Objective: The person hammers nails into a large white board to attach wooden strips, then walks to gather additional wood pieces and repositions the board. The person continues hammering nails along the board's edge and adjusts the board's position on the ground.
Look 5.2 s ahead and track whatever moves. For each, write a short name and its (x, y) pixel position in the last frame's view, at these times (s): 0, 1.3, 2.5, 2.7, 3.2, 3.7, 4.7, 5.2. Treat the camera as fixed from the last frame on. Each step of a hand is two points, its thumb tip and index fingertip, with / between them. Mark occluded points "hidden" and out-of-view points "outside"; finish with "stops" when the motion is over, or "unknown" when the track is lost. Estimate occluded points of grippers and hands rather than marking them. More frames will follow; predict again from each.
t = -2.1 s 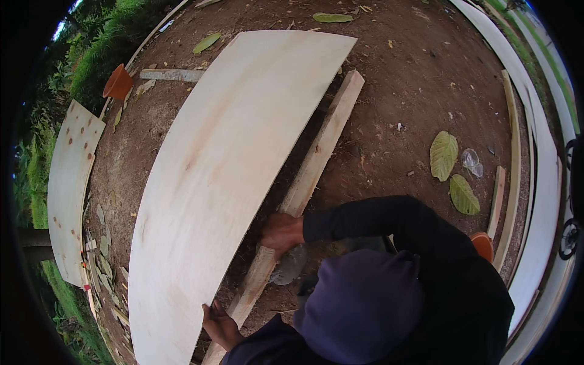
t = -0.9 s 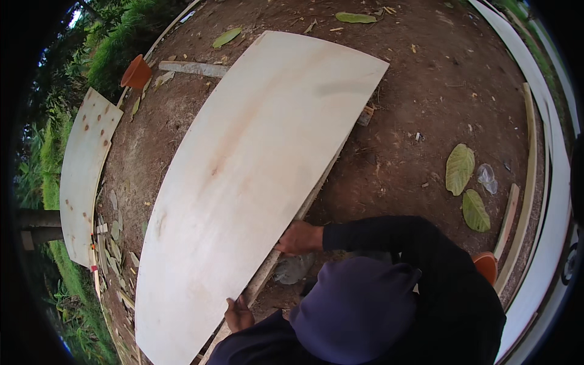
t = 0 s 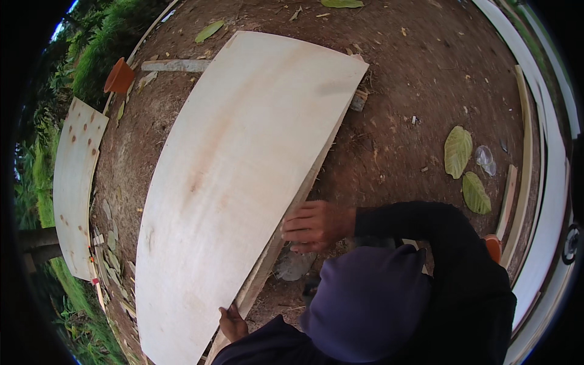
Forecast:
large white plywood board: (228, 182) (227, 179) (234, 181) (233, 182) (223, 205) (211, 234) (199, 251) (201, 252)
long wooden strip: (251, 287) (251, 287) (254, 279) (253, 281) (246, 309) stops
left hand: (219, 308)/(223, 303) (254, 285)/(232, 279) (258, 292)/(239, 296) (258, 294)/(239, 297) (259, 294)/(230, 294) (208, 324)/(210, 330) (226, 320)/(219, 324) (219, 329)/(215, 332)
right hand: (295, 247)/(287, 236) (344, 46)/(345, 56) (350, 60)/(349, 64) (349, 67)/(350, 68) (355, 52)/(356, 41) (341, 51)/(346, 36) (356, 49)/(358, 45) (360, 48)/(363, 44)

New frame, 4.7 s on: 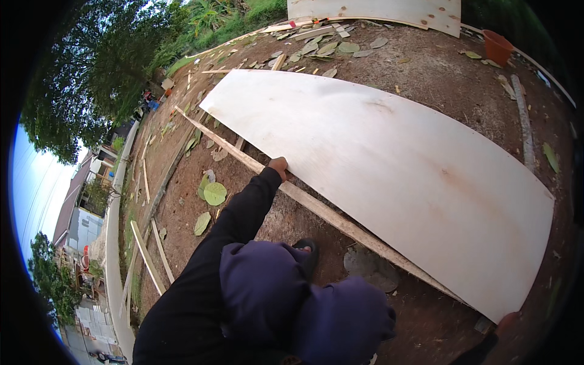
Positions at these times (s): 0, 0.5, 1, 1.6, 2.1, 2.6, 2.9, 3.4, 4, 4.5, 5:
large white plywood board: (374, 164) (374, 168) (374, 170) (373, 172) (365, 188) (362, 194) (361, 194) (391, 193) (445, 201) (359, 154) (330, 140)
long wooden strip: (315, 206) (315, 206) (315, 206) (315, 206) (315, 206) (315, 206) (315, 206) (315, 206) (315, 206) (337, 208) (314, 190)
left hand: (293, 177)/(287, 169) (283, 169)/(278, 163) (285, 163)/(282, 161) (285, 177)/(285, 178) (282, 201)/(278, 199) (280, 201)/(283, 207) (282, 204)/(291, 209) (279, 194)/(285, 197) (259, 162)/(259, 159) (269, 155)/(274, 157) (279, 156)/(280, 156)
right hand: (519, 315)/(522, 316) (518, 318)/(520, 320) (514, 319)/(517, 322) (518, 326)/(522, 329) (517, 329)/(520, 333) (514, 335)/(516, 338) (516, 333)/(517, 337) (523, 330)/(520, 331) (532, 287)/(530, 288) (421, 265)/(432, 254) (405, 254)/(419, 243)

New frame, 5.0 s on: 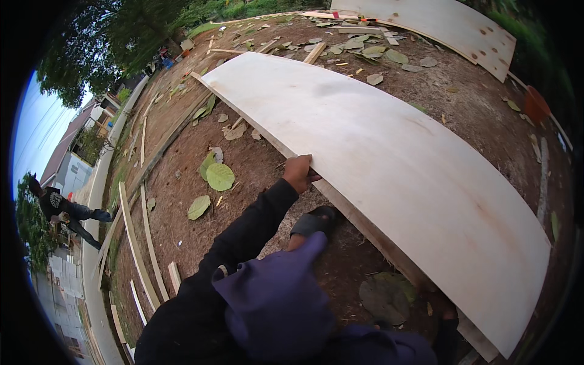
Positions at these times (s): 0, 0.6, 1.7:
large white plywood board: (383, 160) (392, 170) (464, 242)
long wooden strip: (342, 205) (338, 214) (363, 237)
left hand: (313, 157)/(313, 158) (314, 169)/(313, 174) (348, 226)/(369, 206)
right hand: (419, 292)/(432, 281) (413, 295)/(436, 288) (413, 299)/(420, 285)

